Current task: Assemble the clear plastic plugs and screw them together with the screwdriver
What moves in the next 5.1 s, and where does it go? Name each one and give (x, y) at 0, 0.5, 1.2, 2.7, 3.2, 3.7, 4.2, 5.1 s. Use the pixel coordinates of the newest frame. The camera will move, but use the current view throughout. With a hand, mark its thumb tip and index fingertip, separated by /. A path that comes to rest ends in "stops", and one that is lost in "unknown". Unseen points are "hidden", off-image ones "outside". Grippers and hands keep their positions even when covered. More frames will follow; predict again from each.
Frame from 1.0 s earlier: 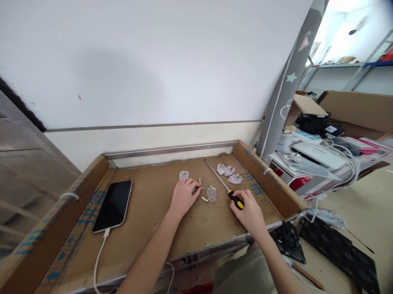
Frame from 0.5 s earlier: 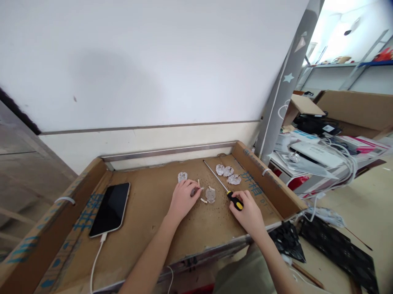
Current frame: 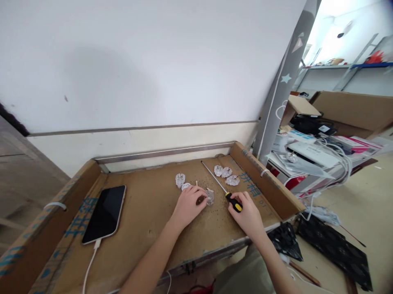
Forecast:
black and yellow screwdriver: (226, 194) (226, 194) (226, 193) (228, 193) (240, 162) (237, 175) (235, 174) (234, 174)
right hand: (232, 204)/(232, 199) (232, 204)/(232, 199) (233, 203)/(232, 199) (240, 209)/(236, 199) (259, 135)/(262, 144) (267, 129)/(265, 146) (260, 130)/(260, 147) (253, 130)/(257, 146)

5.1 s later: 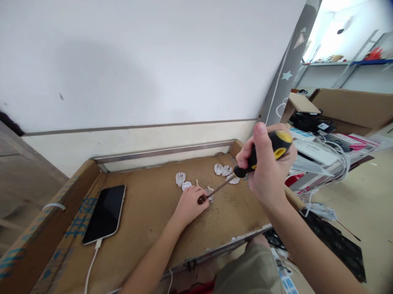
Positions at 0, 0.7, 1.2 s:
black and yellow screwdriver: (236, 174) (220, 168) (216, 165)
right hand: (257, 129)/(260, 145) (213, 145)/(215, 124) (209, 148)/(208, 134)

